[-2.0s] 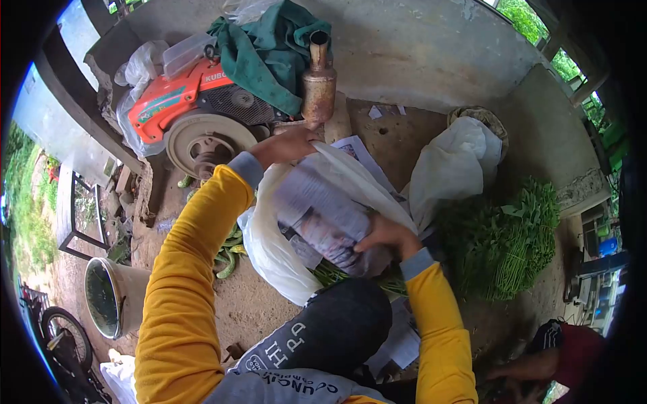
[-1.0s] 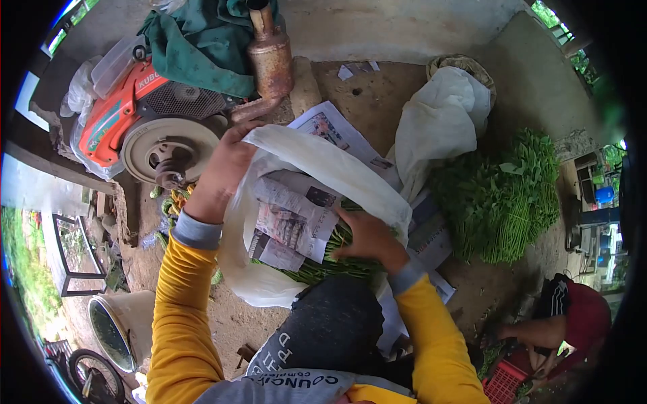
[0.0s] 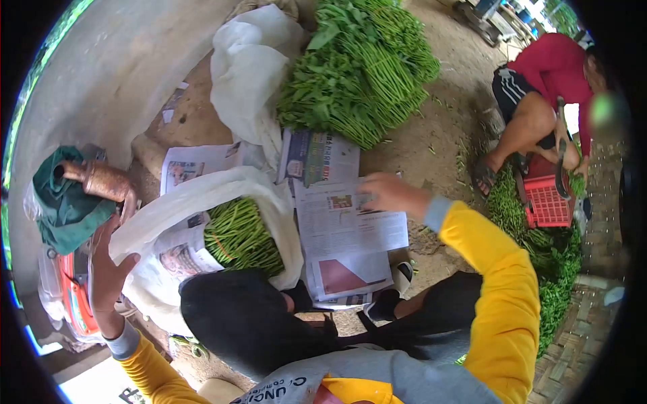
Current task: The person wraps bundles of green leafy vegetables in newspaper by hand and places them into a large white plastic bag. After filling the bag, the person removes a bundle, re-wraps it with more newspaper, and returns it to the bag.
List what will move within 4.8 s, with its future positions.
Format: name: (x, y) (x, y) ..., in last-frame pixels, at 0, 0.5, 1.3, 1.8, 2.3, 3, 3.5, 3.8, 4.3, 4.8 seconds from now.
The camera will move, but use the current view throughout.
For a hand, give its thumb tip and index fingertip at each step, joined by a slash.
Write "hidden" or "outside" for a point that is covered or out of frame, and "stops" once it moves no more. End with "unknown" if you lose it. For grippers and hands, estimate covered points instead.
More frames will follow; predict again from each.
bundle of leafy greens: (372, 66) (372, 66) (372, 66) (372, 65) (393, 95) (440, 197) (482, 220) (482, 223) (407, 218) (390, 226)
printed newspaper sheet: (351, 217) (365, 210) (378, 223) (377, 219) (381, 218) (395, 205) (389, 226) (410, 196) (377, 198) (381, 199)
newspaper sheet with red graphic: (349, 273) (349, 273) (340, 246) (342, 246) (347, 242) (375, 216) (361, 245) (384, 161) (344, 182) (356, 179)
left hand: (133, 254)/(118, 218) (328, 202)/(332, 184) (353, 216)/(347, 196) (345, 204)/(328, 185) (368, 197)/(355, 180) (413, 170)/(406, 168) (364, 197)/(363, 186) (408, 166)/(422, 156) (342, 237)/(333, 226) (343, 237)/(340, 234)
right hand: (369, 209)/(363, 194) (389, 192)/(390, 171) (422, 100)/(437, 80) (394, 78)/(410, 61) (433, 110)/(433, 95) (443, 228)/(432, 216) (488, 236)/(480, 227) (491, 247)/(482, 237) (436, 238)/(431, 223) (419, 242)/(415, 219)

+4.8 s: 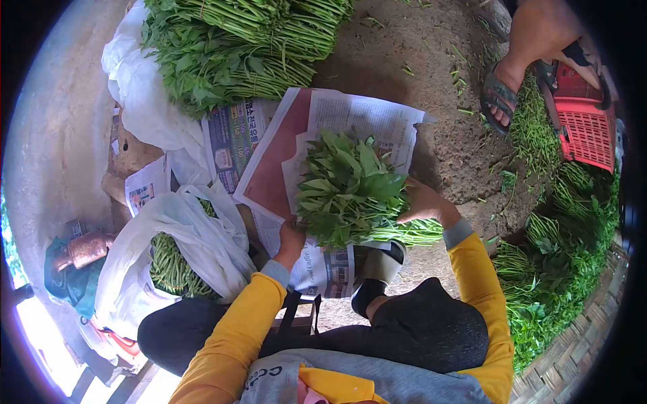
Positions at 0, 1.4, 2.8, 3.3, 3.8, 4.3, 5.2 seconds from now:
bundle of leafy greens: (362, 197) (375, 180) (376, 195) (380, 193) (384, 184) (385, 174) (402, 171)
printed newspaper sheet: (349, 157) (350, 179) (350, 179) (356, 173) (353, 169) (351, 170) (353, 157)
left hand: (304, 221)/(302, 216) (332, 227)/(334, 222) (335, 223)/(338, 218) (335, 219)/(340, 212) (368, 250)/(384, 223) (362, 194)/(370, 174) (371, 196)/(407, 154)
right hand: (402, 219)/(394, 185) (388, 212)/(393, 154) (377, 251)/(388, 204) (378, 226)/(377, 199) (383, 215)/(381, 187) (387, 210)/(391, 170) (383, 193)/(383, 169)

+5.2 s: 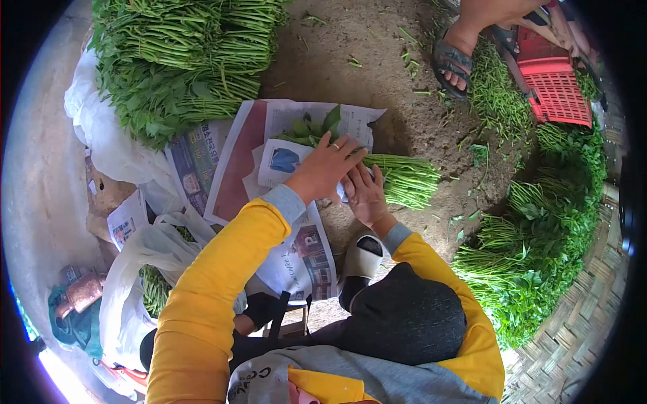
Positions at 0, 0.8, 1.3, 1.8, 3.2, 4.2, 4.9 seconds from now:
large white plastic bag: (147, 281) (147, 281) (147, 281) (147, 281) (147, 281) (180, 331) (151, 291)
bundle of leafy greens: (359, 167) (358, 149) (359, 155) (361, 156) (320, 140) (111, 342) (75, 193)
printed newspaper sheet: (308, 162) (304, 150) (343, 158) (344, 161) (294, 116) (92, 339) (54, 158)
left hand: (333, 196)/(361, 149) (337, 173)/(334, 145) (344, 181)/(331, 151) (345, 185)/(321, 147) (119, 332)/(85, 315) (110, 368)/(102, 360) (100, 354)/(93, 344)
right hand: (346, 191)/(340, 167) (347, 175)/(344, 135) (343, 123)/(342, 114) (343, 129)/(343, 125) (334, 148)/(331, 110) (96, 342)/(90, 322) (48, 208)/(50, 143)

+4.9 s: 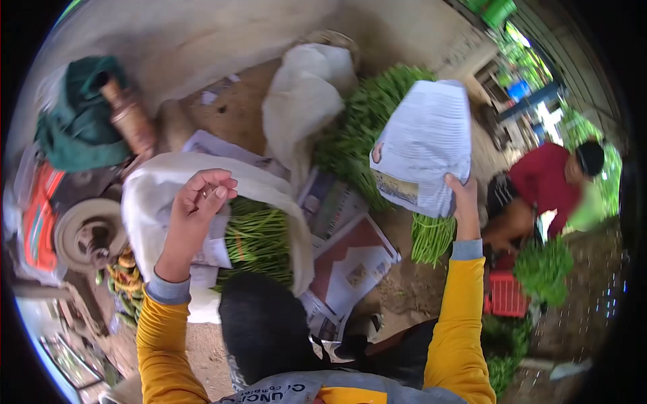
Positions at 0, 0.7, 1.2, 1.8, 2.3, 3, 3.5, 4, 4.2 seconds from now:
bundle of leafy greens: (427, 177) (384, 243) (371, 246) (362, 259) (361, 268) (356, 266) (346, 268) stops
printed newspaper sheet: (423, 149) (357, 243) (357, 258) (343, 252) (347, 240) (333, 286) (327, 288) (329, 283) (330, 282)
left hand: (224, 191)/(228, 175) (345, 247)/(363, 227) (347, 247)/(347, 246) (338, 250)/(335, 223) (343, 188)/(334, 184) (304, 286)/(306, 281) (318, 288)/(323, 283) (322, 291)/(327, 287) (314, 284)/(314, 283)
right hand: (444, 176)/(446, 164) (361, 261)/(371, 242) (372, 260)/(380, 241) (364, 284)/(371, 250) (380, 286)/(379, 267) (383, 284)/(373, 270) (365, 278)/(356, 268) (370, 276)/(359, 268) (363, 277)/(355, 268)

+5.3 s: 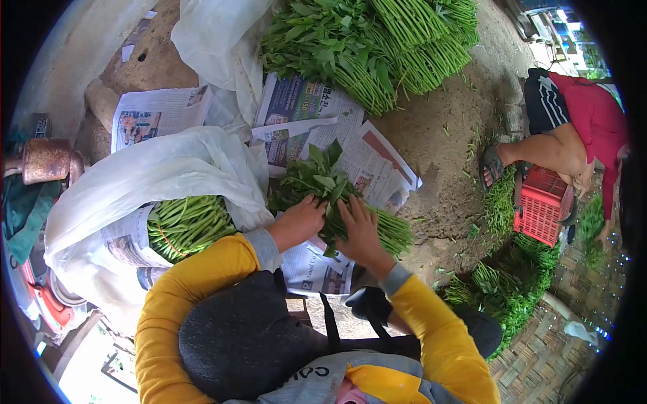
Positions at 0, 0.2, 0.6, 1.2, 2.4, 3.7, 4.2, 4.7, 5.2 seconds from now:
large white plastic bag: (157, 207) (157, 207) (157, 207) (157, 207) (157, 207) (157, 207) (163, 236) (146, 256) (143, 264)
bundle of leafy greens: (339, 204) (339, 203) (347, 197) (348, 184) (358, 155) (408, 77) hidden (138, 313) (150, 307)
printed newspaper sheet: (318, 240) (318, 240) (318, 240) (325, 200) (339, 148) hidden hidden (133, 313) (144, 305)
left hand: (314, 225)/(314, 218) (313, 220)/(312, 218) (321, 206)/(325, 197) (338, 198)/(362, 172) (345, 184)/(333, 189) (103, 305)/(38, 288) (105, 303)/(98, 291) (92, 337)/(94, 326) (101, 353)/(100, 340)
right hand: (335, 243)/(341, 201) (321, 247)/(333, 207) (332, 226)/(341, 192) (345, 210)/(351, 181) (363, 175)/(357, 143) (479, 266)/outside unknown

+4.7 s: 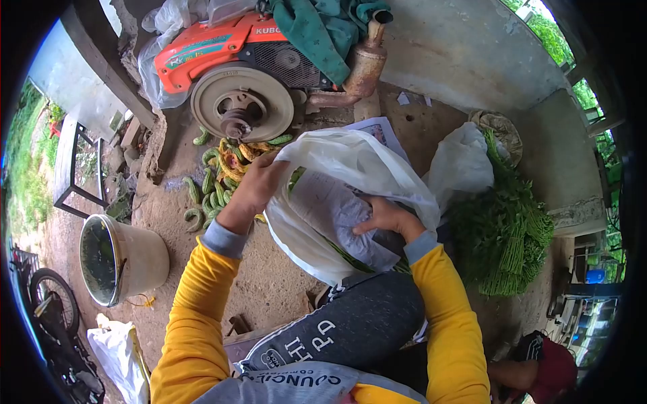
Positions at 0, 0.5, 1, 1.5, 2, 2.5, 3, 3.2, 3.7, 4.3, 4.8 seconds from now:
large white plastic bag: (339, 202) (338, 203) (336, 209) (330, 227) (332, 225) (321, 222) (315, 214) (323, 223) (374, 240) (356, 236) (348, 230)
bundle of leafy greens: (344, 220) (333, 226) (349, 211) (306, 240) (310, 249) (343, 267) stops
printed newspaper sheet: (339, 214) (325, 219) (348, 205) (288, 228) (290, 237) (313, 250) stops
left hand: (289, 159)/(298, 162) (279, 173)/(292, 172) (275, 175)/(287, 164) (248, 198)/(258, 179) (254, 201)/(254, 175) (245, 188)/(249, 165) (312, 253)/(320, 205) (355, 320)/(390, 294) (368, 310)/(388, 287) (375, 287)/(393, 276) (302, 208)/(296, 189)
right hand: (357, 234)/(353, 192) (335, 228)/(339, 194) (343, 204)/(346, 157) (303, 263)/(315, 230) (298, 266)/(310, 241) (394, 263)/(409, 269) (389, 272)/(388, 267) (400, 266)/(396, 263) (476, 269)/(471, 258) (449, 287)/(450, 279) (419, 255)/(429, 245)

